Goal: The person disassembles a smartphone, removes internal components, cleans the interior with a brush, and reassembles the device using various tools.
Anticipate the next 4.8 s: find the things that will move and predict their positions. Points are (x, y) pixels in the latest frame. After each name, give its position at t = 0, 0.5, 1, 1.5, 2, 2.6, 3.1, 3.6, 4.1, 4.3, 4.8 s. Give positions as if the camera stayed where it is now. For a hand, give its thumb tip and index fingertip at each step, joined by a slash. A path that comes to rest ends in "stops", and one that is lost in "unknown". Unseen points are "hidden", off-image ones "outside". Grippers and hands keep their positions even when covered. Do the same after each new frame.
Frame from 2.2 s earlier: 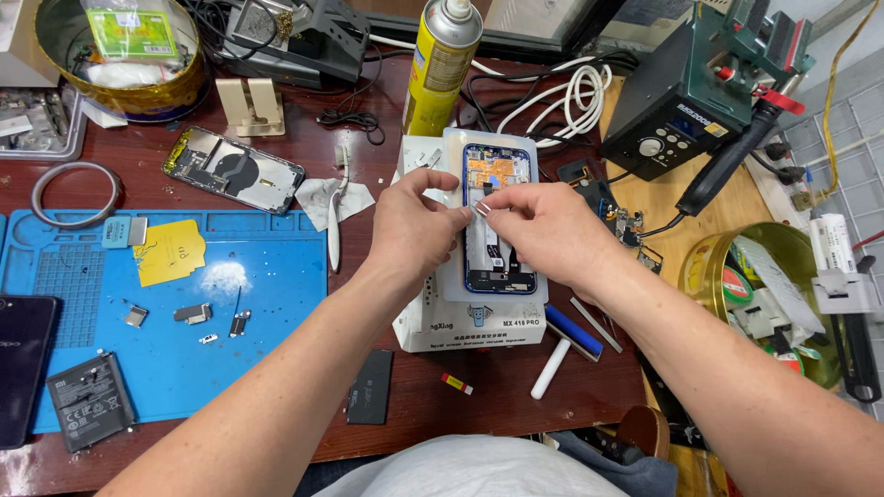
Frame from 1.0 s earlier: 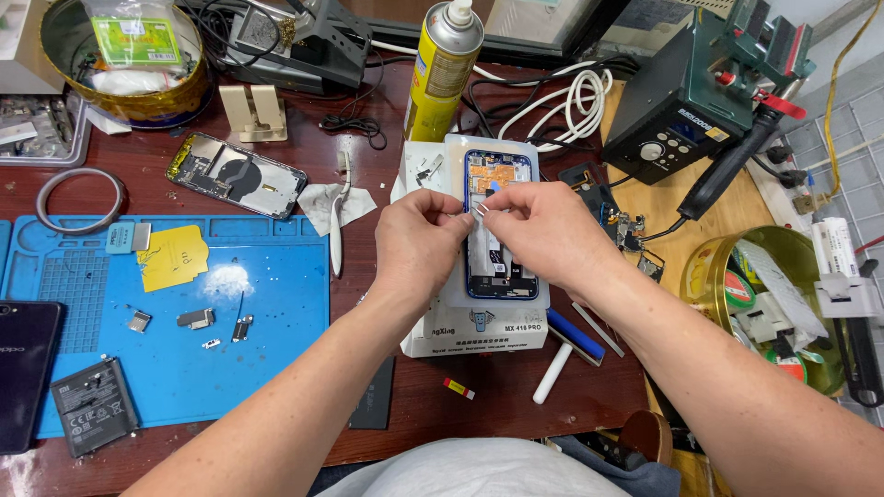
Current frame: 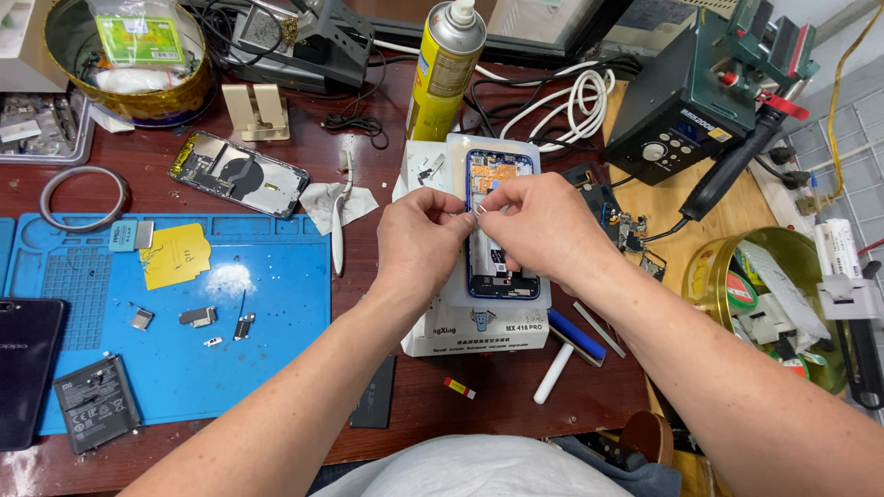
curved metal tweezers: (481, 210) (496, 186) (498, 187) (497, 195) (497, 198) (499, 204) (499, 205) (495, 207) (496, 204) (497, 203) (490, 188)
left hand: (470, 218)/(459, 215) (470, 222)/(458, 211) (468, 217)/(458, 206) (469, 218)/(461, 200) (467, 215)/(459, 202) (467, 215)/(459, 202) (469, 218)/(462, 200) (470, 215)/(462, 200) (454, 205)/(454, 205) (457, 205)/(453, 205) (460, 226)/(454, 195)
right hand: (485, 221)/(484, 218) (504, 196)/(494, 190) (506, 196)/(498, 189) (509, 205)/(497, 195) (508, 207)/(498, 202) (508, 214)/(501, 209) (511, 216)/(501, 210) (504, 213)/(498, 206) (508, 217)/(493, 208) (507, 216)/(493, 210) (503, 205)/(495, 195)

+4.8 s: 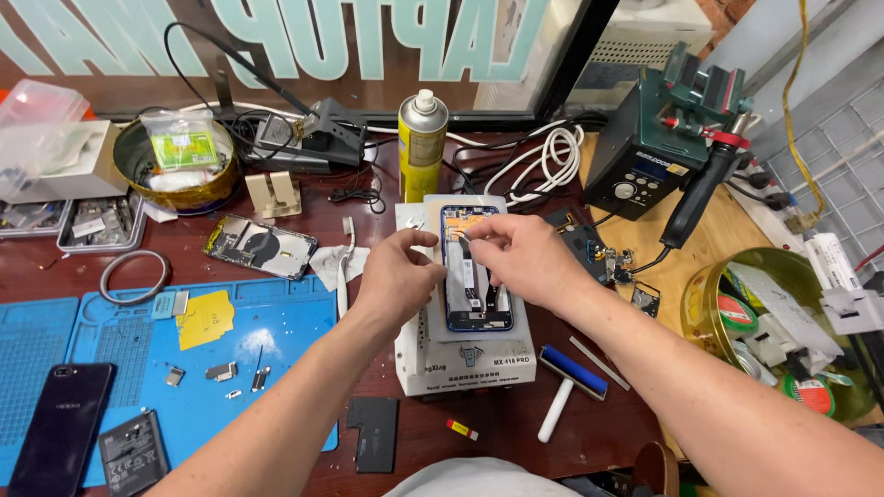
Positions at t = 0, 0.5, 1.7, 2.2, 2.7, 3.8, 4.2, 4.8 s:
curved metal tweezers: (463, 236) (460, 252) (460, 255) (462, 253) (461, 241) (521, 211) (524, 216) (535, 241)
left hand: (443, 271)/(437, 246) (446, 270)/(441, 245) (445, 271)/(443, 252) (446, 270)/(441, 252) (445, 272)/(440, 252) (452, 274)/(437, 245) (449, 276)/(435, 254) (446, 278)/(435, 264)
right hand: (474, 248)/(469, 242) (468, 261)/(468, 255) (464, 264)/(462, 264) (467, 262)/(464, 262) (466, 255)/(465, 245) (501, 219)/(508, 216) (500, 237)/(507, 228) (500, 231)/(503, 235)

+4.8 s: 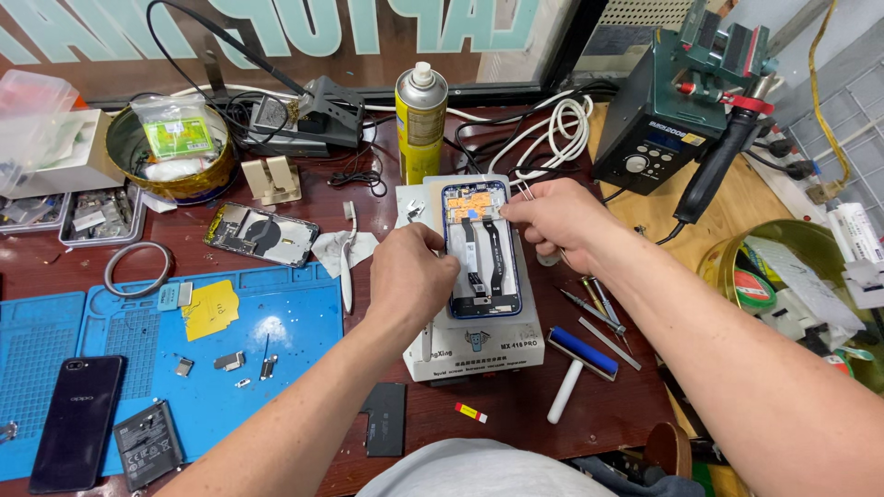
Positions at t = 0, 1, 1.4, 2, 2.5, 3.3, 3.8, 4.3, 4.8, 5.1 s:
blue opened smartphone frame: (481, 250) (454, 263) (450, 260) stops
curved metal tweezers: (541, 221) (518, 214) (484, 227) (481, 234) (479, 233) (481, 231) (480, 231) (483, 230) hidden hidden
left hand: (448, 262)/(437, 249) (422, 244)/(424, 236) (481, 284)/(443, 224) (486, 296)/(443, 234) stops
right hand: (504, 212)/(508, 216) (522, 227)/(519, 227) (492, 234)/(492, 226) (490, 239)/(489, 231) (487, 239)/(490, 233) (489, 239)/(492, 237) (491, 237)/(491, 233) (489, 238)/(492, 233) stops

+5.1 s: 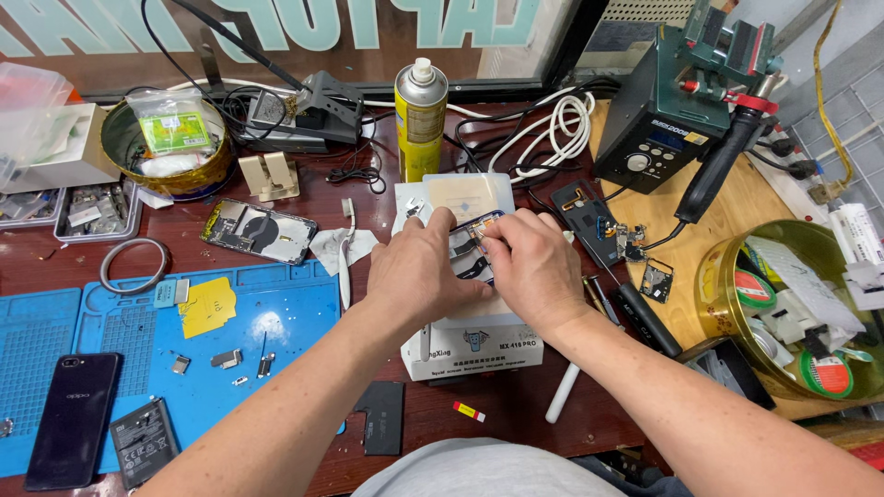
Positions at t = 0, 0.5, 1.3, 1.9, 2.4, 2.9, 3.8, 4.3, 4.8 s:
blue opened smartphone frame: (453, 257) (453, 256) (452, 258) (451, 257) (451, 265) (459, 264) (461, 261) (470, 268) (456, 252)
curved metal tweezers: hidden hidden hidden hidden (489, 232) (499, 220) (519, 196) (563, 236) (562, 235)
left hand: (486, 298)/(445, 236) (488, 297)/(444, 237) (486, 297)/(443, 237) (487, 298)/(444, 237) (452, 260)/(430, 226) (437, 237)/(433, 237) (444, 230)/(437, 231) (459, 231)/(445, 232) (448, 223)/(446, 217)
right hand: (486, 243)/(491, 241) (487, 245)/(492, 242) (486, 244)/(491, 239) (486, 241)/(493, 239) (497, 236)/(501, 231) (523, 205)/(521, 208) (520, 214)/(514, 201) (526, 232)/(519, 231) (511, 223)/(508, 222)

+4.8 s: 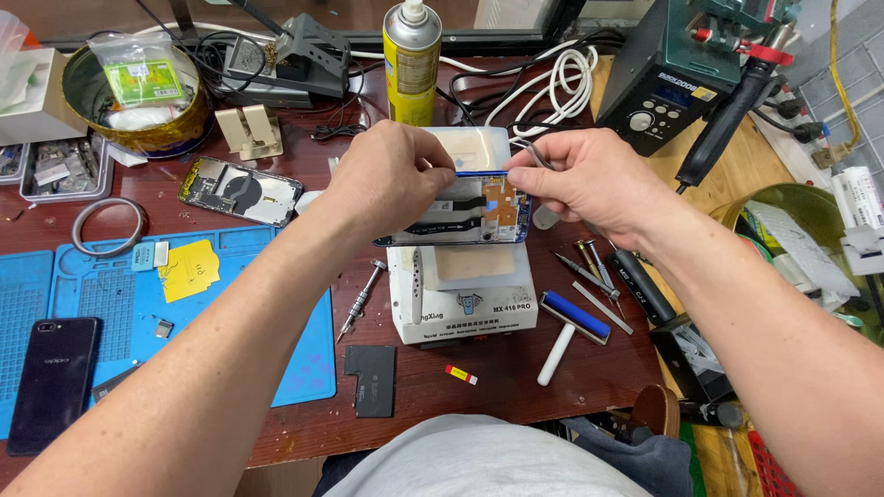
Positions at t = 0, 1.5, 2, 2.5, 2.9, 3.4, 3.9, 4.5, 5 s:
blue opened smartphone frame: (453, 208) (453, 209) (453, 213) (455, 216) (453, 215) (447, 215) (449, 218) (454, 190) (454, 190)
curved metal tweezers: (564, 191) (528, 173) (530, 176) (530, 177) (533, 174) (573, 185) (573, 182) (435, 254) (34, 327)
left hand: (445, 177)/(443, 172) (448, 178)/(441, 174) (453, 181)/(443, 178) (452, 182)/(445, 179) (451, 182)/(444, 177) (432, 177)/(417, 176) (424, 160)/(404, 163) (441, 228)/(439, 234) (193, 281)/(181, 294)
right hand: (511, 178)/(507, 178) (493, 171)/(483, 170) (494, 173)/(489, 173) (496, 179)/(492, 179) (499, 172)/(491, 175) (543, 148)/(539, 151) (563, 137)/(558, 141) (438, 153)/(431, 163) (158, 221)/(168, 233)

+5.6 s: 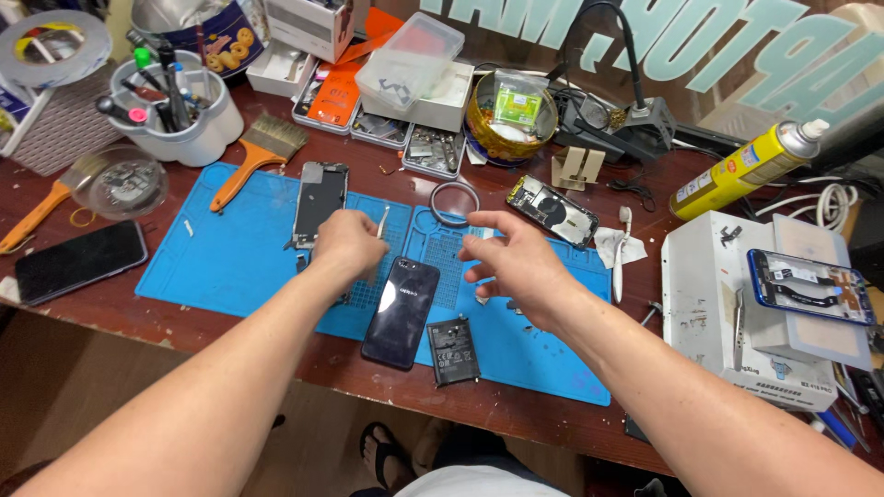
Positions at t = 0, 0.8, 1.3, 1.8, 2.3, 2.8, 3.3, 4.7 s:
curved metal tweezers: (380, 232) (415, 247) stops
large gray tape roll: (53, 46) (53, 46) (53, 46) (53, 46) (228, 99) (231, 90) (230, 84) (228, 78)
left hand: (382, 249)/(377, 240) (315, 187)/(309, 193) (299, 149)/(293, 145) (322, 153)/(315, 150) (229, 125)/(216, 106) (234, 116)/(219, 90) (235, 114)/(231, 97) (166, 93)/(187, 75)
right hand: (466, 242)/(467, 223) (382, 193)/(382, 194) (365, 180)/(363, 184) (340, 157)/(344, 151) (321, 144)/(327, 141) (320, 120)/(324, 131) (312, 130)/(318, 137) (313, 134)/(317, 143)

